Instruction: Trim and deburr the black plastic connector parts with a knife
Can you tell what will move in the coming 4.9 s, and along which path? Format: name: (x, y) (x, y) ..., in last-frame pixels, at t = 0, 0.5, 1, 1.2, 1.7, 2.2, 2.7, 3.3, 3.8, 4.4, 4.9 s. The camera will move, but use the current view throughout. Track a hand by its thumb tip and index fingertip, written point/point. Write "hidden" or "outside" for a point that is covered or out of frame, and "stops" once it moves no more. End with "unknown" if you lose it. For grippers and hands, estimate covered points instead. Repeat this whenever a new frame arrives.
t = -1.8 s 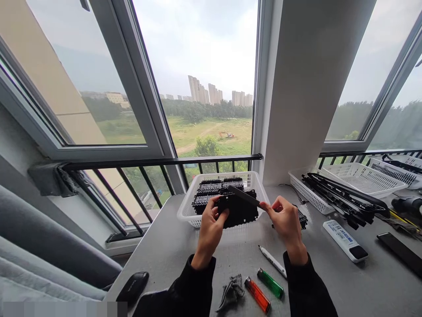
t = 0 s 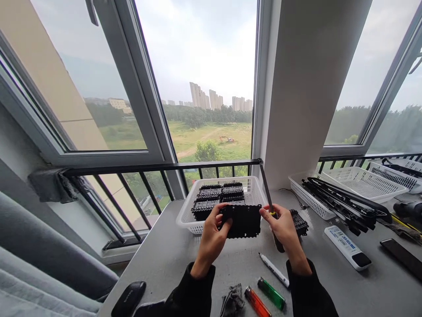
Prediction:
black plastic connector part: (241, 221) (238, 224) (233, 214) (237, 213) (237, 225) (235, 222) (230, 221) stops
flat blade tool with yellow-black handle: (270, 206) (265, 210) (261, 218) (262, 215) (264, 210) (241, 230) (243, 230) (245, 227) (256, 218) (249, 225) (263, 214)
left hand: (233, 219)/(231, 208) (236, 213)/(231, 209) (217, 206)/(219, 199) (229, 211)/(225, 203) (240, 218)/(237, 210) (237, 219)/(230, 214) (234, 217)/(225, 216) (232, 217)/(223, 214) (231, 216)/(221, 213) (235, 218)/(225, 216) (232, 216)/(220, 214)
right hand: (260, 210)/(261, 212) (255, 213)/(258, 219) (247, 225)/(251, 218) (250, 219)/(256, 221) (256, 209)/(256, 218) (236, 221)/(236, 245) (236, 222)/(240, 250) (240, 221)/(245, 248) (252, 213)/(252, 228) (246, 218)/(249, 238) (258, 210)/(259, 228)

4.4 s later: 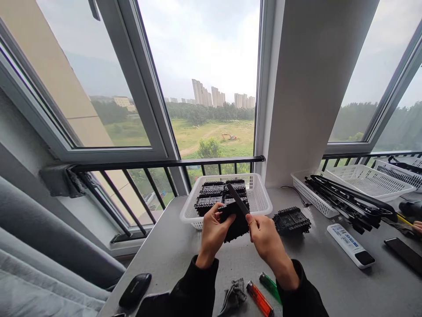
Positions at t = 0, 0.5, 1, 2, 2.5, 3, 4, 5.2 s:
black plastic connector part: (234, 220) (234, 218) (236, 217) (240, 213) (238, 213) (236, 211) (235, 211) (244, 216)
flat blade tool with yellow-black handle: (252, 221) (265, 210) (263, 215) (272, 211) (276, 211) (281, 209) (277, 211) (276, 209)
left hand: (238, 213)/(228, 211) (235, 212)/(223, 209) (234, 208)/(219, 203) (238, 213)/(225, 202) (238, 212)/(226, 201) (233, 210)/(222, 200) (234, 211)/(222, 200) (240, 215)/(230, 201)
right hand: (249, 213)/(251, 233) (260, 206)/(261, 224) (249, 220)/(252, 219) (268, 205)/(270, 214) (269, 204)/(280, 216) (275, 202)/(284, 215) (269, 203)/(280, 216) (264, 206)/(266, 211)

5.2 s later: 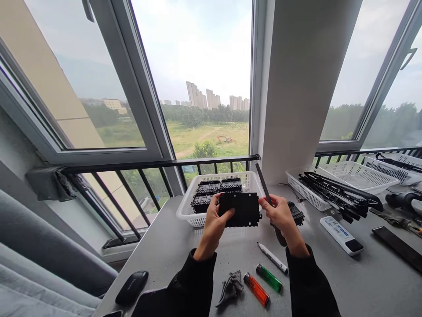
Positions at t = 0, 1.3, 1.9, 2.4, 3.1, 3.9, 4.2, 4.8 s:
black plastic connector part: (239, 210) (242, 215) (239, 216) (237, 215) (236, 214) (239, 211) (243, 200) (242, 199)
flat blade tool with yellow-black handle: (270, 202) (263, 204) (254, 214) (256, 213) (254, 218) (269, 209) (274, 205) (278, 203)
left hand: (235, 208)/(226, 196) (240, 205)/(235, 200) (241, 206)/(236, 201) (238, 205)/(234, 201) (238, 206)/(234, 203) (238, 209)/(225, 203) (231, 199)/(233, 197) (234, 201)/(228, 194)
right hand: (258, 199)/(260, 205) (259, 197)/(257, 213) (246, 208)/(254, 226) (250, 206)/(258, 224) (247, 212)/(258, 229) (257, 209)/(253, 200) (260, 202)/(260, 193) (266, 196)/(267, 206)

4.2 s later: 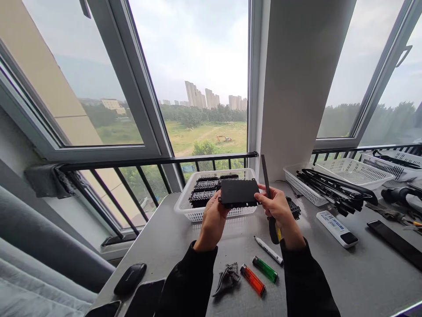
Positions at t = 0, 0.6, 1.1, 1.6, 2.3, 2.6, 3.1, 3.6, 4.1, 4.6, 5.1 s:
black plastic connector part: (239, 193) (237, 192) (237, 188) (235, 188) (234, 195) (235, 197) (240, 197) (236, 194) (241, 188) (233, 207) (227, 203)
flat blade tool with yellow-black handle: (269, 197) (273, 196) (259, 207) (264, 206) (274, 204) (275, 206) (282, 197) (264, 198) (260, 199) (259, 208) (261, 206)
left hand: (226, 191)/(229, 190) (229, 193)/(224, 188) (226, 195)/(224, 188) (230, 193)/(224, 188) (230, 194)/(223, 188) (232, 196)/(225, 190) (235, 196)/(228, 190) (230, 194)/(224, 192) (247, 209)/(248, 205) (239, 206)/(214, 178) (227, 203)/(204, 181)
right hand: (255, 194)/(255, 186) (261, 189)/(262, 199) (249, 203)/(265, 215) (251, 203)/(267, 215) (266, 201)/(281, 215) (267, 203)/(284, 215) (265, 195)/(277, 204) (246, 194)/(253, 200) (246, 193)/(241, 191) (242, 213)/(237, 210) (251, 203)/(264, 218)

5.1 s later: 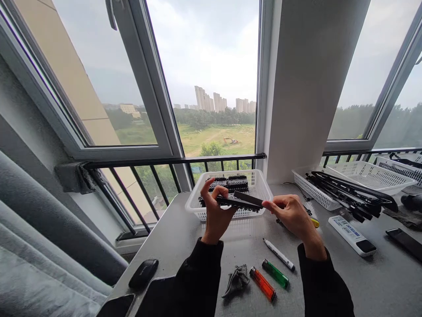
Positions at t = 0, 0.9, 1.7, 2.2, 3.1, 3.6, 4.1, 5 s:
flat blade tool with yellow-black handle: (273, 207) (281, 210) (288, 209) (265, 203) (275, 191) (278, 204) (275, 207) (283, 207)
left hand: (238, 202)/(216, 180) (239, 203)/(220, 183) (239, 202)/(220, 182) (243, 203)/(225, 186) (242, 196)/(235, 184) (242, 201)/(236, 192) (241, 201)/(237, 198) (243, 205)/(239, 198)
right hand: (263, 203)/(276, 219) (268, 207)/(282, 221) (275, 205)/(288, 218) (252, 210)/(256, 204) (270, 188)/(269, 193) (268, 198)/(283, 206) (264, 201)/(282, 210) (273, 202)/(290, 211)

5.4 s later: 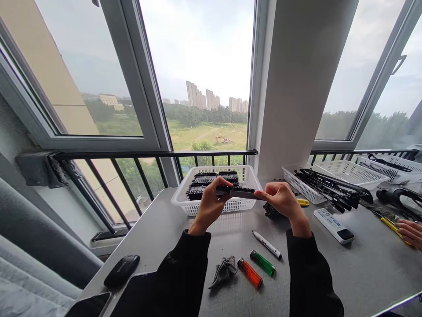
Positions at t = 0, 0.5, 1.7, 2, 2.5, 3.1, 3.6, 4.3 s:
black plastic connector part: (235, 190) (237, 191) (221, 223) (217, 222) (217, 226) (213, 228) (209, 226) (226, 235)
flat blade tool with yellow-black handle: (266, 197) (275, 191) (272, 247) (267, 251) (270, 257) (271, 261) stops
crumpled gray cloth: (224, 271) (224, 271) (224, 271) (224, 271) (224, 271) (224, 271) (230, 267) (249, 226)
left hand: (235, 194)/(232, 189) (235, 194)/(232, 187) (216, 219)/(219, 217) (210, 222)/(214, 223) (208, 225)/(216, 223) (197, 221)/(216, 218) (192, 222)/(211, 215) (210, 222)/(232, 221)
right hand: (255, 192)/(272, 202) (258, 189)/(261, 191) (269, 242)/(267, 236) (262, 248)/(258, 242) (263, 246)/(258, 242) (234, 245)/(232, 247) (223, 272)/(227, 265) (248, 223)/(247, 215)

